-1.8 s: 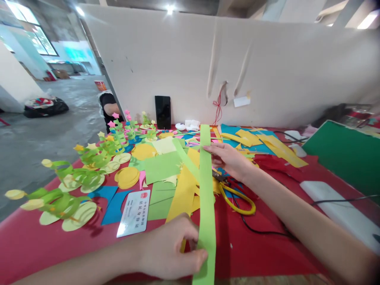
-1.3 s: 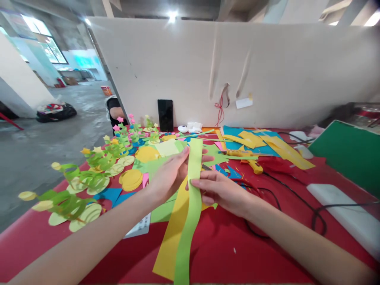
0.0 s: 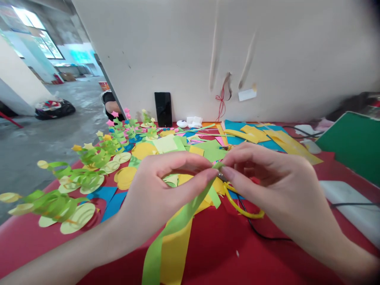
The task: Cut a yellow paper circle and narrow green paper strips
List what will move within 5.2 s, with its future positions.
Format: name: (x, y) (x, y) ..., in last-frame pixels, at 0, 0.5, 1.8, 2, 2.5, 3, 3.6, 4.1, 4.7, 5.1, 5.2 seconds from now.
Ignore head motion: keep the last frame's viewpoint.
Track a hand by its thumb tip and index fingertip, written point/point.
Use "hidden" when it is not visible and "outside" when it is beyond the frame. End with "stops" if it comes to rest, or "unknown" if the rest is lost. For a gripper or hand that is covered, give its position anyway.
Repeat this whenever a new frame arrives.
long green paper strip: (175, 224) (177, 229) (178, 234) (179, 233) (187, 233) (187, 227) (179, 235) (186, 229) (181, 233) (194, 217) (194, 216)
left hand: (214, 176)/(217, 173) (215, 173)/(213, 175) (214, 172)/(211, 179) (214, 172)/(214, 179) (212, 171)/(213, 179) (212, 171)/(215, 174) (216, 187)/(215, 197) (218, 184)/(216, 191) (221, 186)/(220, 198) (221, 192)/(217, 204) (219, 195)/(217, 207)
right hand: (222, 172)/(224, 176) (218, 175)/(221, 178) (217, 175)/(217, 176) (217, 173)/(217, 175) (217, 174)/(217, 177) (220, 163)/(219, 165) (218, 181)/(222, 190) (214, 183)/(220, 192) (218, 177)/(229, 189) (249, 151)/(257, 158) (249, 157)/(254, 165)

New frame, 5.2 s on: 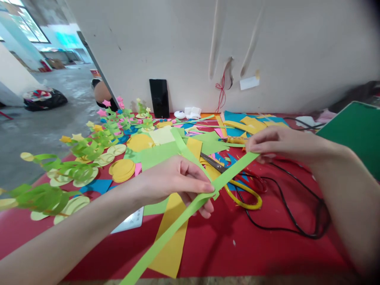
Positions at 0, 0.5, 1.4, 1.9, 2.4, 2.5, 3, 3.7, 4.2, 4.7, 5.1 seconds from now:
long green paper strip: (191, 210) (175, 217) (154, 235) (178, 228) (176, 224) (179, 223) (203, 203) (207, 209) (219, 198) (232, 203) (228, 213)
left hand: (218, 189)/(215, 201) (211, 212)/(208, 224) (210, 213)/(205, 226) (212, 212)/(202, 230) (203, 210)/(193, 224) (204, 213)/(194, 225) (198, 208)/(182, 223) (199, 211)/(184, 226) (189, 194)/(194, 189) (201, 199)/(207, 200) (198, 203)/(204, 205)
right hand: (249, 148)/(254, 157) (219, 213)/(223, 223) (214, 206)/(213, 214) (225, 211)/(223, 221) (232, 201)/(233, 208) (228, 207)/(227, 209) (230, 200)/(236, 220) (224, 208)/(226, 230) (234, 199)/(239, 216) (213, 202)/(221, 219) (217, 207)/(231, 221)

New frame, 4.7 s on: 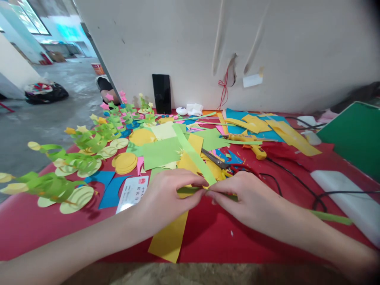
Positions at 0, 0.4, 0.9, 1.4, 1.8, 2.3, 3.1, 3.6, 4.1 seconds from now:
long green paper strip: (232, 195) (227, 204) (242, 191) (234, 202) (238, 194) (231, 202) (240, 190) (230, 190) (208, 175)
left hand: (202, 190)/(207, 192) (198, 194)/(204, 196) (175, 169)/(178, 167) (208, 196)/(213, 196) (186, 178)/(189, 179) (207, 195)/(212, 191) (180, 170)/(182, 173) (198, 194)/(202, 198) (181, 188)/(182, 194)
right hand: (213, 193)/(220, 210) (216, 198)/(230, 212) (234, 190)/(247, 205) (221, 198)/(230, 213) (225, 190)/(238, 206) (221, 198)/(232, 212) (231, 189)/(240, 206) (213, 191)/(203, 190) (226, 172)/(222, 175)

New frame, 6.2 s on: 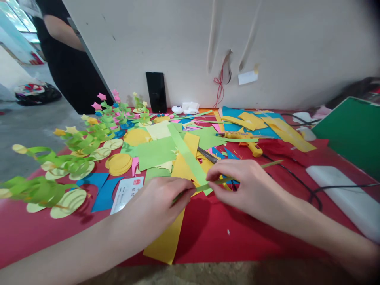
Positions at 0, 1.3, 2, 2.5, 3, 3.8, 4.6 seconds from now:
long green paper strip: (201, 188) (188, 176) (203, 193) (213, 175) (218, 190) (201, 195) (217, 170)
left hand: (190, 190)/(191, 196) (178, 179)/(185, 182) (192, 199)/(200, 202) (171, 164)/(173, 167) (200, 198)/(203, 178) (197, 194)/(199, 195) (192, 180)/(187, 187)
right hand: (216, 183)/(211, 185) (241, 143)/(231, 144) (213, 199)/(217, 213) unknown

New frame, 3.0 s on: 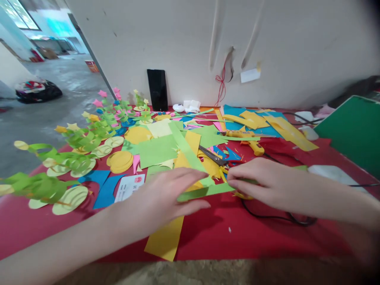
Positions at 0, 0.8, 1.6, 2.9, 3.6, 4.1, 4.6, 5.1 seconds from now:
long green paper strip: (220, 188) (203, 194) (220, 168) (238, 154) (252, 170) (261, 152) (218, 167) (209, 200)
left hand: (202, 196)/(205, 176) (199, 192)/(201, 193) (194, 178)/(189, 185) (230, 167)/(242, 144) (231, 171)/(249, 162) (227, 156)/(237, 158) (200, 179)/(198, 190) (205, 197)/(207, 209)
right hand: (231, 183)/(229, 191) (207, 196)/(217, 198) unknown

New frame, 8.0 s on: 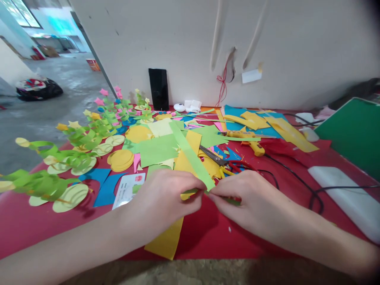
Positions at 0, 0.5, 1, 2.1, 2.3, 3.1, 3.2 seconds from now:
long green paper strip: (208, 192) (213, 168) (210, 191) (214, 167) (217, 177) (202, 165) (196, 158)
left hand: (197, 190)/(204, 193) (172, 159)/(174, 164) (204, 186)/(209, 188) (172, 151)/(174, 153) (197, 177)/(197, 177) (182, 170)/(182, 173) (173, 159)/(172, 162)

